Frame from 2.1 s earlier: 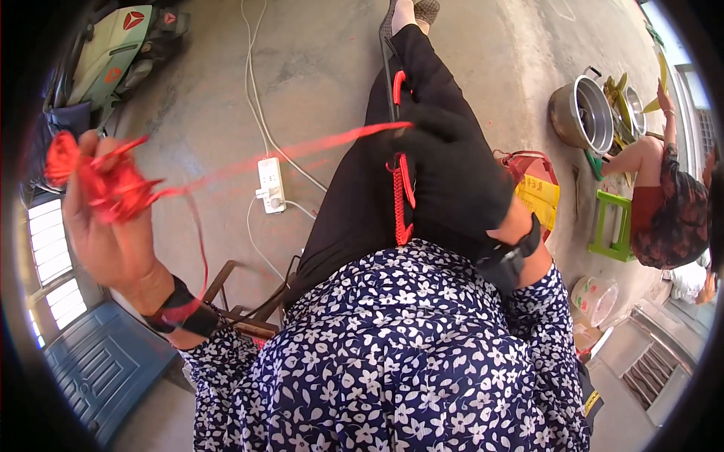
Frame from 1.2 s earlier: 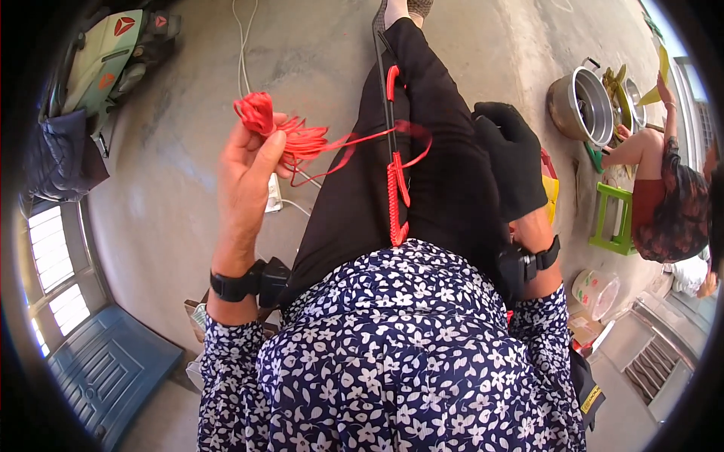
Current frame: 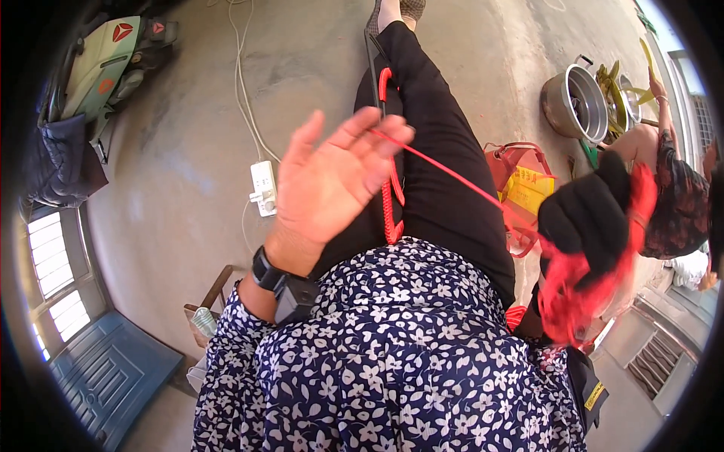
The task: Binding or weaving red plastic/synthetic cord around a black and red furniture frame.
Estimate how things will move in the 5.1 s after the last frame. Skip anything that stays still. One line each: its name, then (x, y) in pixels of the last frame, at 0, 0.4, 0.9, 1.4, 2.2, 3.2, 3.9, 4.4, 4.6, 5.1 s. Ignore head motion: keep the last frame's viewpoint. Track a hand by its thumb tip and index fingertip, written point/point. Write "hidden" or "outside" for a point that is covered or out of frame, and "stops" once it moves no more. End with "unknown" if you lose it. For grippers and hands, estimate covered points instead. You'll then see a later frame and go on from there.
bundle of red plastic cord: (600, 271) (416, 205) (515, 172) (404, 203) (243, 137) (324, 144) (292, 150) (306, 164) (325, 171) (378, 173)
black and red furniture frame: (387, 149) (387, 149) (387, 149) (387, 149) (383, 145) (384, 139) (384, 139) (375, 140) stops
left hand: (311, 112)/(378, 112) (303, 198)/(318, 204) (305, 175)/(327, 185) (367, 187)/(367, 173) (178, 139)/(206, 101) (318, 132)/(324, 127) (287, 154)/(288, 136) (308, 176)/(303, 158) (324, 193)/(330, 178) (364, 181)/(363, 172)
right hand: (601, 202)/(578, 165) (410, 176)/(393, 185) (527, 143)/(512, 134) (409, 212)/(406, 197) (391, 142)/(389, 104) (451, 111)/(448, 98) (448, 134)/(455, 103) (388, 166)/(379, 172) (383, 179)/(383, 178) (386, 192)/(391, 179)

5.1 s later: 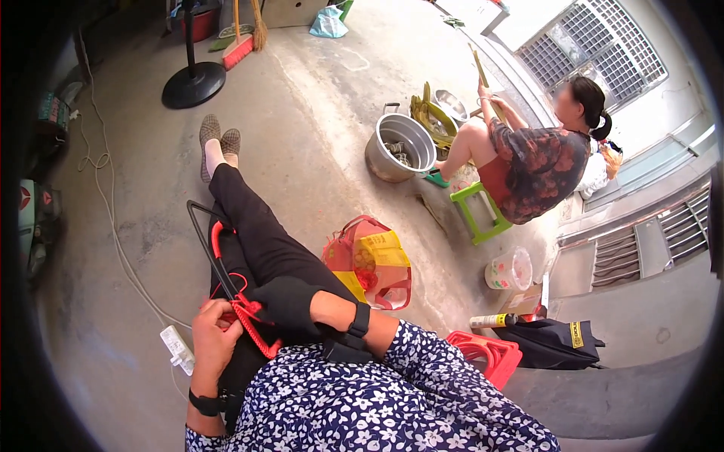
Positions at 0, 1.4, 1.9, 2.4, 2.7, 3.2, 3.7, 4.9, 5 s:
bundle of red plastic cord: (247, 308) (299, 273) (299, 273) (304, 270) (306, 272) (308, 272) (311, 271) (325, 286) (326, 285)
black and red furniture frame: (232, 286) (222, 277) (219, 280) (220, 278) (218, 277) (220, 279) stops
left hand: (240, 319)/(235, 312) (199, 274)/(229, 273) (197, 277)/(227, 277) (199, 277)/(226, 276) (199, 278)/(224, 275) (201, 278)/(225, 276) (201, 279)/(226, 276) (211, 299)/(231, 285) (213, 304)/(231, 288)
right hand: (258, 320)/(258, 308) (285, 276)/(278, 262) (283, 272)/(277, 265) (290, 267)/(284, 267) (291, 266)/(286, 266) (292, 267)/(291, 270) (295, 265)/(293, 269) (306, 274)/(303, 280) (308, 274)/(305, 280)

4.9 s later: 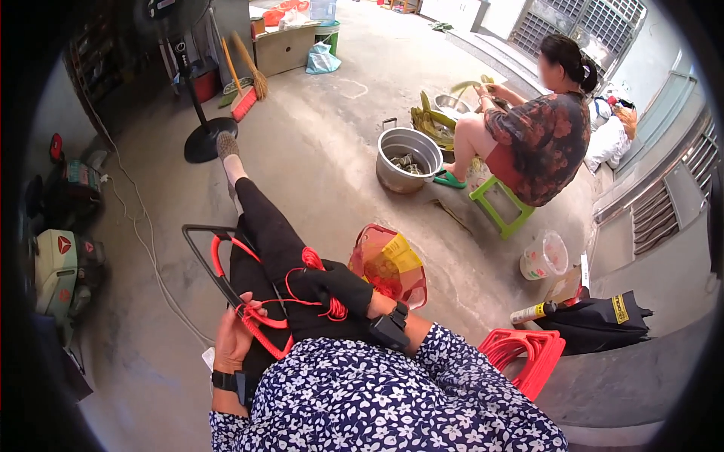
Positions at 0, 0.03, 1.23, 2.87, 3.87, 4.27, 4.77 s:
bundle of red plastic cord: (324, 285) (325, 284) (335, 288) (329, 300) (388, 257) (288, 333) (263, 320)
black and red furniture frame: (241, 289) (241, 290) (217, 330) (211, 337) (207, 329) (208, 328) (217, 328)
left hand: (230, 305)/(248, 294) (231, 308)/(248, 296) (273, 316)/(280, 320) (275, 322)/(278, 335) (254, 306)/(261, 316) (245, 295)/(254, 302) (247, 296)/(271, 304)
right hand: (304, 275)/(304, 281) (306, 275)/(306, 281) (318, 283)/(317, 285) (320, 305)/(312, 296) (388, 253)/(378, 242) (298, 332)/(289, 315) (280, 288)/(274, 259)

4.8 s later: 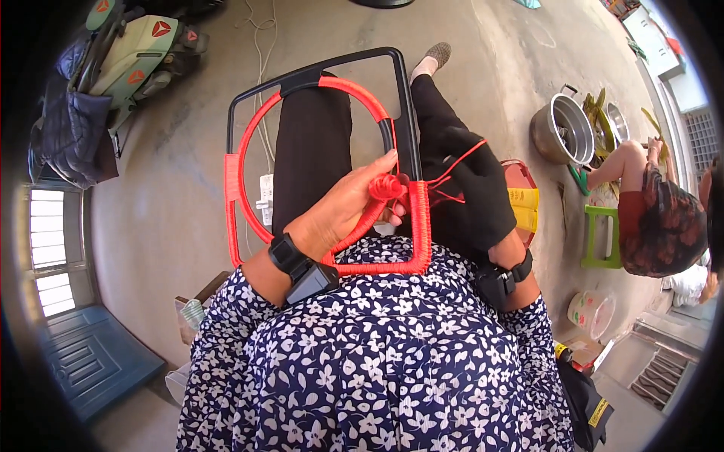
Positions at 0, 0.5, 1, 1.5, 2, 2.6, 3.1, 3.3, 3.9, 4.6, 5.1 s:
bundle of red plastic cord: (388, 189) (437, 174) (559, 213) (485, 196) (477, 192) (411, 150) (401, 163) (396, 155) (416, 174) (533, 155) (480, 195)
left hand: (388, 152)/(410, 178) (390, 161)/(398, 170) (401, 176)/(404, 185) (398, 172)/(401, 182) (408, 180)/(407, 194) (390, 158)/(396, 171) (401, 193)/(405, 186) (390, 178)/(402, 173) (398, 198)/(403, 183) (405, 172)/(406, 186) (414, 178)/(408, 185)
right hand: (438, 169)/(444, 134) (439, 187)/(443, 155) (566, 197)/(563, 192) (467, 191)/(461, 170) (474, 167)/(460, 179) (424, 179)/(413, 154) (435, 202)/(429, 181) (464, 177)/(463, 160) (453, 183)/(445, 171) (527, 168)/(525, 152) (484, 164)/(469, 161)

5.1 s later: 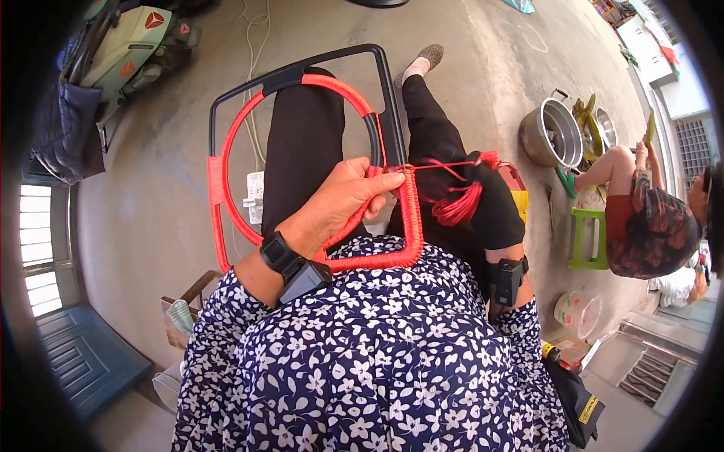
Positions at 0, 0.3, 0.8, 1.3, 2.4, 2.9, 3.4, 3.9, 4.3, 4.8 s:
bundle of red plastic cord: (468, 192) (445, 202) (528, 203) (389, 183) (540, 195) (443, 199) (456, 188) (446, 196) (449, 196) (453, 195)
left hand: (402, 173)/(397, 180) (404, 179)/(395, 181) (367, 154)/(376, 167) (378, 170)/(387, 173) (379, 162)/(383, 175) (381, 165)/(385, 162) (384, 163)/(389, 171) (383, 187)/(384, 196) (400, 176)/(403, 187) (407, 187)/(399, 196)
right hand: (472, 161)/(458, 158) (455, 165)/(454, 178) (542, 189)/(533, 181) (387, 182)/(383, 165) (559, 188)/(551, 185) (441, 188)/(431, 179) (465, 147)/(460, 163) (447, 163)/(439, 177) (450, 158)/(440, 169) (462, 156)/(448, 162)

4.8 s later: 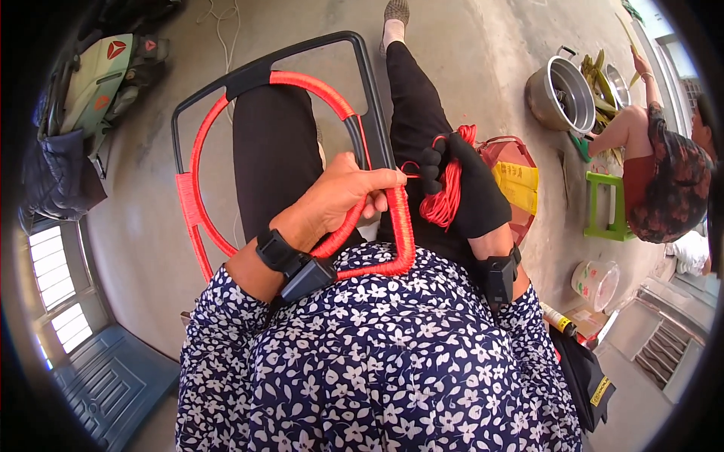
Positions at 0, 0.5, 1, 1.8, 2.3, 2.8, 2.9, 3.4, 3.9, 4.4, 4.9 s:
bundle of red plastic cord: (450, 181) (450, 178) (459, 177) (356, 124) (433, 140) (519, 182) (465, 182) (441, 181) (573, 195) (366, 167) (391, 137)
left hand: (398, 178)/(391, 187) (357, 158)/(370, 172) (359, 173)/(366, 183) (360, 152)/(372, 144) (366, 158)/(374, 166) (368, 161)/(373, 159) (369, 163)/(373, 160) (370, 159)/(371, 163) (362, 157)/(368, 164) (366, 165)/(371, 159) (335, 150)/(334, 144)
right hand: (457, 136)/(442, 144) (456, 134)/(447, 147) (466, 134)/(455, 147) (421, 159)/(414, 132) (435, 151)/(434, 133) (539, 155)/(526, 145) (471, 162)/(461, 148) (420, 170)/(414, 151) (594, 183)/(589, 175) (377, 179)/(368, 145) (388, 159)/(386, 132)

